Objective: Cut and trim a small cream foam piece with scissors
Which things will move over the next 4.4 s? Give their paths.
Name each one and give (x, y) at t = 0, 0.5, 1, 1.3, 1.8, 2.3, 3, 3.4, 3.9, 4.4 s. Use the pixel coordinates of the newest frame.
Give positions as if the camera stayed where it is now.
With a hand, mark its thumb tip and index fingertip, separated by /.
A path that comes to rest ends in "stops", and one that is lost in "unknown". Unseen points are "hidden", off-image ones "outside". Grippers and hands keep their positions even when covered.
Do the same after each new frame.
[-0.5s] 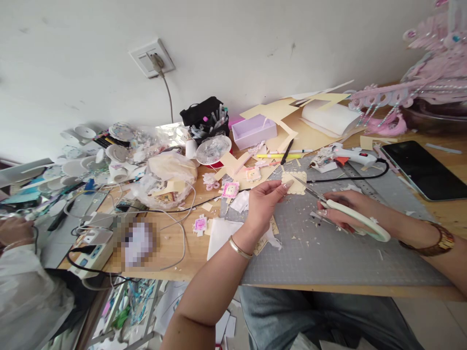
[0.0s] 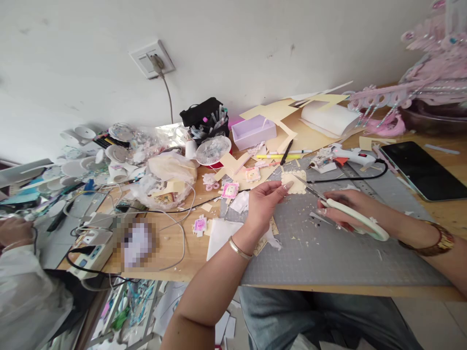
small scalloped cream foam piece: (294, 183) (296, 185) (298, 188) (299, 189) (300, 191) (298, 187) (296, 184) (294, 183) stops
left hand: (294, 183)/(285, 187) (304, 191)/(287, 197) (310, 198)/(301, 200) (314, 201)/(306, 201) (316, 203)/(309, 202) (310, 199)/(302, 198) (303, 190)/(294, 196) (298, 185)/(290, 195) (289, 179)/(286, 187) (288, 178)/(284, 187)
right hand: (313, 211)/(320, 214) (316, 208)/(321, 211) (317, 203)/(320, 212) (313, 216)/(328, 222) (310, 212)/(326, 225) (313, 210)/(322, 217) (315, 208)/(319, 213) (314, 208)/(321, 215) (310, 214)/(324, 220) (310, 215)/(325, 220)

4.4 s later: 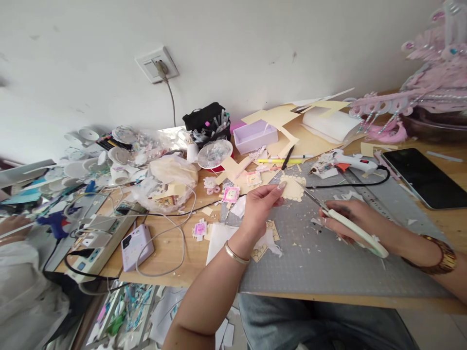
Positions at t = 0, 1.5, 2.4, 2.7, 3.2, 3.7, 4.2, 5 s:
small scalloped cream foam piece: (293, 188) (302, 195) (298, 193) (296, 190) (299, 193) (302, 194) (301, 195) (298, 193)
scissors with pale green handles: (340, 219) (346, 220) (343, 207) (365, 191) (350, 207) (342, 214) stops
left hand: (289, 183)/(286, 192) (311, 202)/(301, 208) (308, 197)/(298, 207) (300, 188)/(292, 203) (301, 190)/(295, 204) (305, 191)/(296, 205) (306, 192)/(300, 204) (296, 187)/(291, 203)
right hand: (312, 222)/(327, 227) (319, 218)/(323, 221) (319, 206)/(321, 208) (343, 197)/(331, 185) (324, 212)/(323, 205) (315, 219)/(329, 221) (316, 216)/(324, 219) (314, 219)/(327, 221)

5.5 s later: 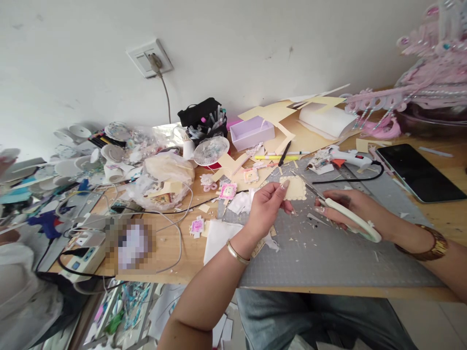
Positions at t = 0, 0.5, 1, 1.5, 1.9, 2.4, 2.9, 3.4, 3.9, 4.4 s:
small scalloped cream foam piece: (293, 188) (297, 189) (305, 192) (308, 194) (308, 194) (306, 199) (298, 196) (293, 190) (296, 192) (301, 194)
scissors with pale green handles: (337, 208) (340, 209) (339, 212) (335, 215) (334, 215) (343, 189) (336, 197) (332, 211) stops
left hand: (291, 181)/(286, 198) (298, 186)/(288, 204) (309, 194)/(301, 215) (313, 197)/(308, 218) (313, 197)/(301, 222) (313, 200)/(296, 221) (299, 187)/(294, 199) (291, 183)/(288, 194) (294, 185)/(290, 196) (301, 187)/(295, 201)
right hand: (310, 211)/(319, 215) (316, 205)/(316, 208) (317, 211)/(329, 221) (311, 218)/(323, 225) (309, 221)/(321, 220) (319, 192)/(319, 196) (313, 203)/(317, 196) (306, 212)/(319, 216) (306, 212)/(319, 219) (308, 208)/(314, 216)

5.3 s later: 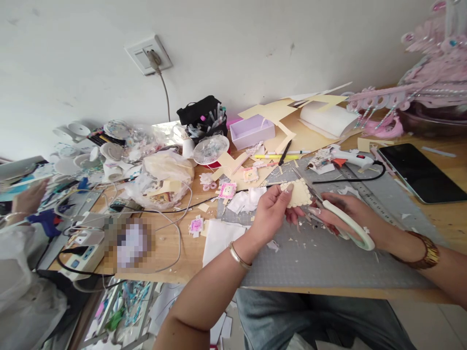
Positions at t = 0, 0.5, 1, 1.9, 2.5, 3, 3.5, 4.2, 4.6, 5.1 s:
small scalloped cream foam piece: (297, 193) (291, 192) (289, 192) (282, 181) (284, 184) (286, 185) (286, 185) (290, 187) (298, 194) (303, 199)
scissors with pale green handles: (333, 212) (333, 213) (333, 213) (334, 215) (336, 216) (335, 216) (334, 216) (346, 188) stops
left hand: (295, 185)/(290, 200) (288, 181)/(285, 196) (289, 180)/(283, 197) (285, 176)/(278, 188) (287, 179)/(276, 194) (290, 180)/(278, 194) (288, 179)/(279, 193) (293, 182)/(278, 185) (303, 192)/(289, 194) (314, 201)/(296, 205)

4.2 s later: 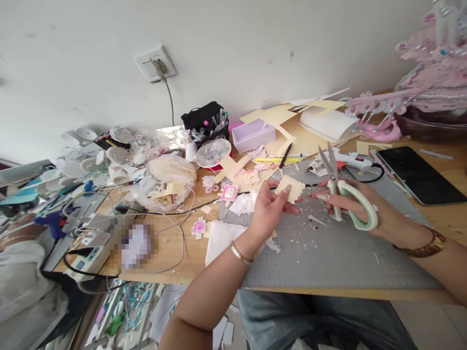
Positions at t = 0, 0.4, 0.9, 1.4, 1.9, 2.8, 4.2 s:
small scalloped cream foam piece: (290, 189) (298, 196) (303, 201) (306, 205) (311, 207) (309, 203) (305, 198)
scissors with pale green handles: (344, 190) (341, 190) (344, 190) (344, 194) (346, 191) (345, 195) (339, 214)
left hand: (293, 184)/(279, 187) (303, 193)/(290, 195) (313, 202)/(297, 207) (317, 205)/(302, 206) (314, 205)/(302, 212) (312, 199)/(296, 201) (307, 195)/(290, 204)
right hand: (320, 197)/(320, 191) (316, 198)/(321, 189) (318, 199)/(326, 188) (317, 202)/(325, 191) (320, 198)/(330, 188) (318, 199)/(324, 192) (318, 216)/(321, 219)

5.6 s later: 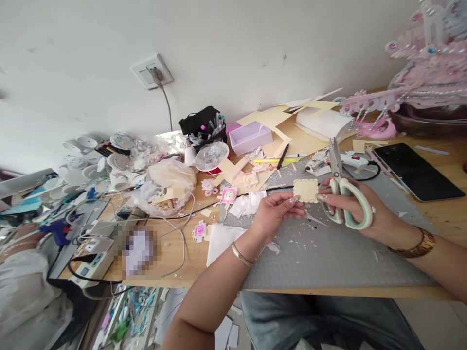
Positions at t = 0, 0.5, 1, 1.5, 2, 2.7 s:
small scalloped cream foam piece: (306, 191) (308, 193) (315, 215) (329, 246) (329, 236) (288, 209)
scissors with pale green handles: (344, 188) (346, 184) (334, 195) (334, 203) (331, 201) (338, 204)
left hand: (302, 198)/(297, 199) (305, 200)/(300, 201) (321, 216)/(310, 220) (330, 247)/(320, 242) (337, 239)/(315, 232) (283, 210)/(281, 219)
right hand: (316, 196)/(323, 187) (319, 191)/(327, 183) (313, 201)/(320, 191) (330, 203)/(327, 192) (327, 202)/(324, 193) (333, 205)/(332, 194)

